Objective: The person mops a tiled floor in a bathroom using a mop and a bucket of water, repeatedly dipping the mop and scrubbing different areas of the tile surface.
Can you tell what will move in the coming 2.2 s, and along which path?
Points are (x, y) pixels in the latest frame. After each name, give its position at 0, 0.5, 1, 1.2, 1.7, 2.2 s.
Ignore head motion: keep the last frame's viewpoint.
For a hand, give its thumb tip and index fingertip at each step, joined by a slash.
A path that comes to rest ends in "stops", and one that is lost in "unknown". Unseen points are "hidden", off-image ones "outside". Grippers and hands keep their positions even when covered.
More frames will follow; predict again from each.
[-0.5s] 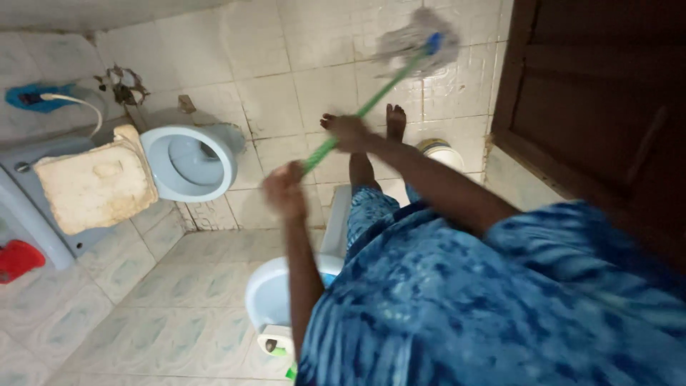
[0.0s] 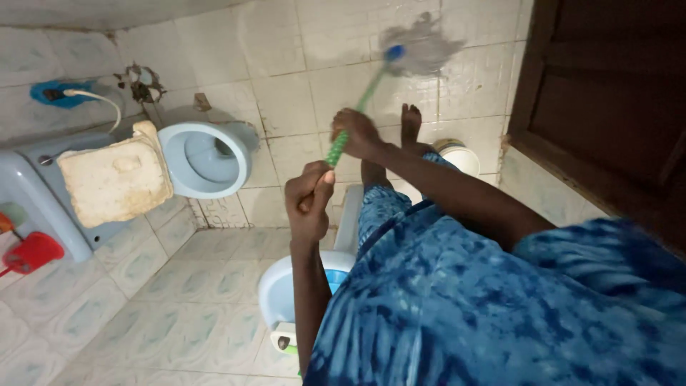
green-handled string mop: (372, 88) (306, 92) (459, 65) (433, 76) (210, 70) (303, 99)
left hand: (331, 172)/(327, 187) (218, 204)/(232, 220) (357, 127)/(367, 129) (344, 132)/(351, 140) (171, 148)/(182, 157) (211, 164)/(215, 168)
right hand: (334, 137)/(339, 137) (269, 166)/(267, 163) (395, 115)/(400, 109) (381, 114)/(386, 110) (210, 123)/(210, 117) (266, 147)/(271, 139)

